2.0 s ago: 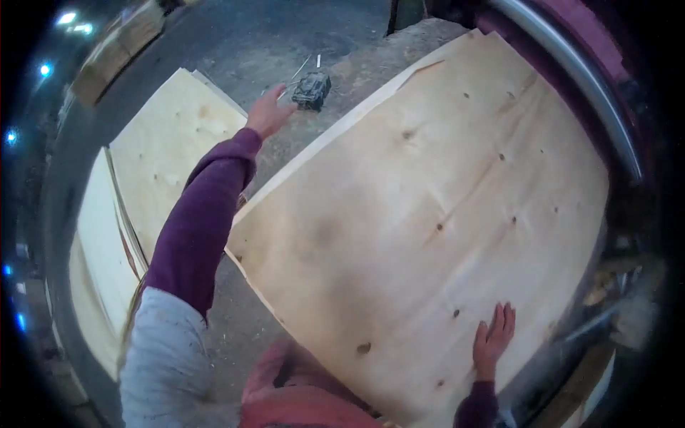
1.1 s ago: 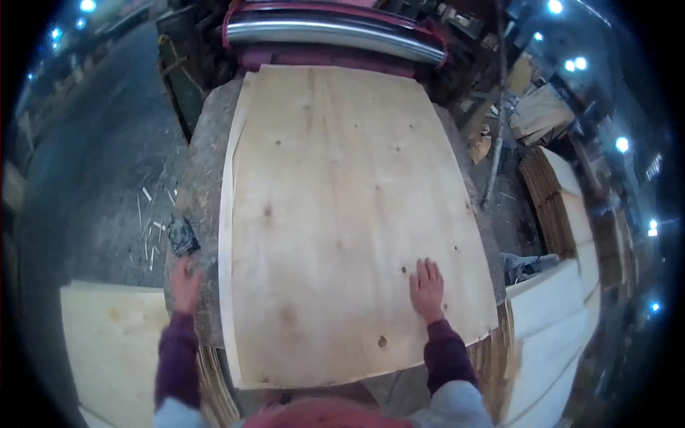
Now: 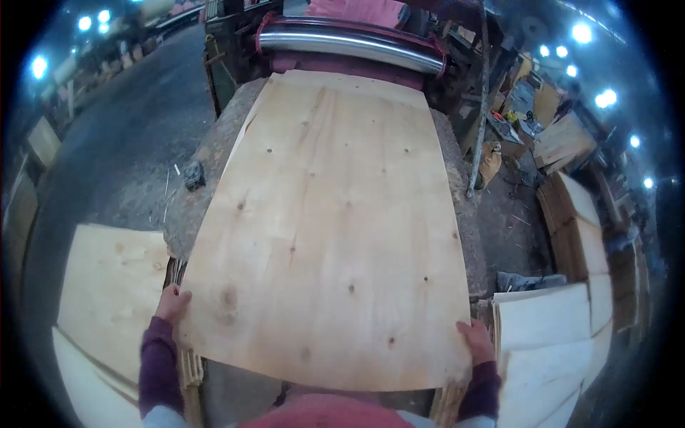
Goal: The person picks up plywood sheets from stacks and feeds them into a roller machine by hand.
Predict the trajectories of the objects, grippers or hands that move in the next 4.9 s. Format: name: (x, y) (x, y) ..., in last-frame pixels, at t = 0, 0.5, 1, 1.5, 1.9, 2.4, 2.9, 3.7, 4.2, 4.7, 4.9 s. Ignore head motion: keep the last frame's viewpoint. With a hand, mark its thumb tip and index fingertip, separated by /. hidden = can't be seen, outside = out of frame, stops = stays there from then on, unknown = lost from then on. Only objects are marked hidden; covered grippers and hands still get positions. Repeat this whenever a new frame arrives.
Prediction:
knotty tan plywood sheet: (326, 214) (311, 244) (422, 183) (320, 206) (258, 241) (114, 320) (76, 332) (94, 349) (72, 385) hidden hidden
left hand: (187, 293)/(183, 295) (178, 295)/(177, 282) (135, 126)/(140, 141) (187, 278)/(191, 276) (179, 310)/(178, 309) (153, 425)/(153, 420) (128, 420)/(129, 417) (143, 427)/(145, 425) outside unknown
right hand: (461, 324)/(457, 321) (479, 316)/(486, 304) (541, 214)/(540, 207) (465, 295)/(460, 295) (455, 280)/(459, 269) (253, 271)/(259, 255) (94, 295)/(97, 292) (111, 351)/(107, 349) (96, 358)/(95, 355) (91, 380)/(92, 378) (109, 390)/(111, 389)

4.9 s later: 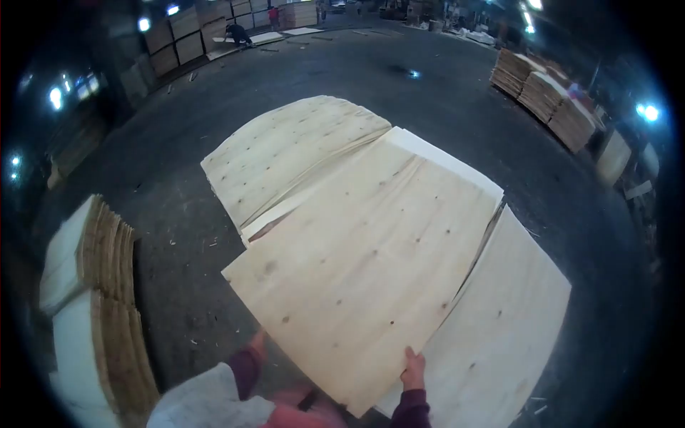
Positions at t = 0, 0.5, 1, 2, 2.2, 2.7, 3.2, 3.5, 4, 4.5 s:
knotty tan plywood sheet: (364, 262) (383, 254) (372, 236) (469, 337) stops
left hand: (266, 327)/(268, 325) (290, 324)/(288, 327) (295, 309)/(293, 306) (252, 372)/(252, 373) (253, 356)/(251, 360) outside outside unknown
right hand: (407, 345)/(407, 342) (383, 373)/(380, 371) (361, 371)/(360, 372) outside outside unknown

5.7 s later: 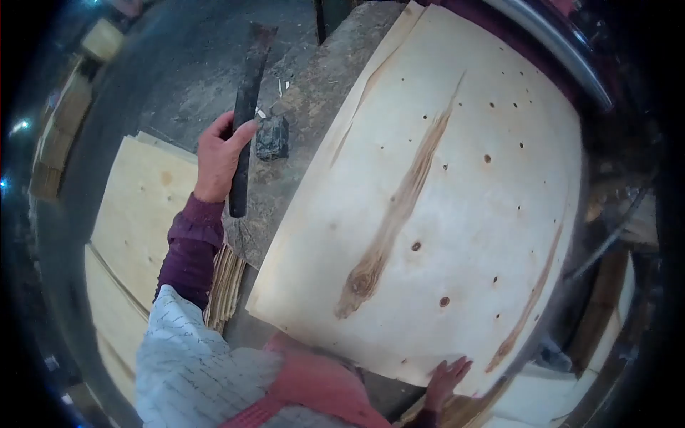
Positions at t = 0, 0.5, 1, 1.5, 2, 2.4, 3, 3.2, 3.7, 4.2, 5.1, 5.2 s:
dark metal bar with two prongs: (246, 118) (310, 73) hidden hidden hidden hidden hidden hidden hidden hidden (320, 98) (320, 98)
left hand: (256, 123)/(254, 117) (322, 70)/(308, 67) (321, 92)/(313, 84) (368, 183)/(375, 169) (414, 328)/(424, 306) (452, 358)/(466, 337) (451, 385)/(468, 360) (453, 392)/(468, 370) (470, 352)/(481, 340) (467, 350)/(480, 338) (470, 356)/(480, 341) (470, 356)/(480, 342)
right hand: (445, 365)/(465, 359) (444, 366)/(466, 360) (445, 361)/(466, 356) (450, 367)/(468, 366) (325, 412)/(327, 410) (284, 423)/(283, 420) outside outside outside outside outside outside

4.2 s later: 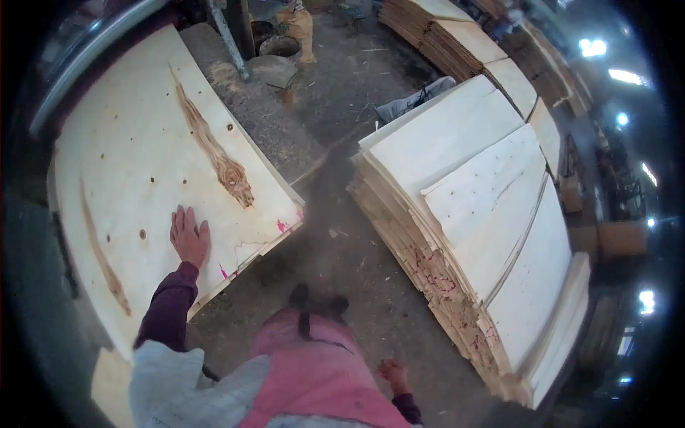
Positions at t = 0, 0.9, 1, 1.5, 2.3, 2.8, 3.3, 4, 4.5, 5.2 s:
left hand: (202, 225)/(189, 209) (202, 225)/(188, 211) (201, 226)/(186, 211) (202, 223)/(186, 209) (200, 221)/(187, 208) (200, 226)/(188, 214) (137, 225)/(143, 211) unknown
right hand: (386, 361)/(382, 364) (374, 324)/(370, 325) (369, 318)/(365, 319) (340, 269)/(343, 266) unknown

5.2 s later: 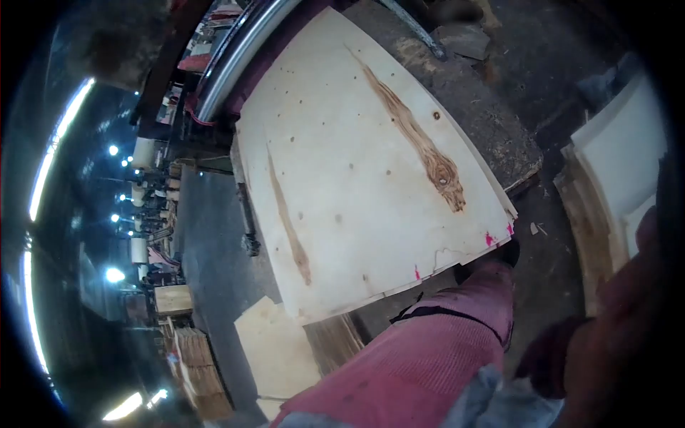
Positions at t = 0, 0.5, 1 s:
left hand: (137, 357)/(125, 330) (256, 335)/(257, 321) (409, 324)/(410, 314)

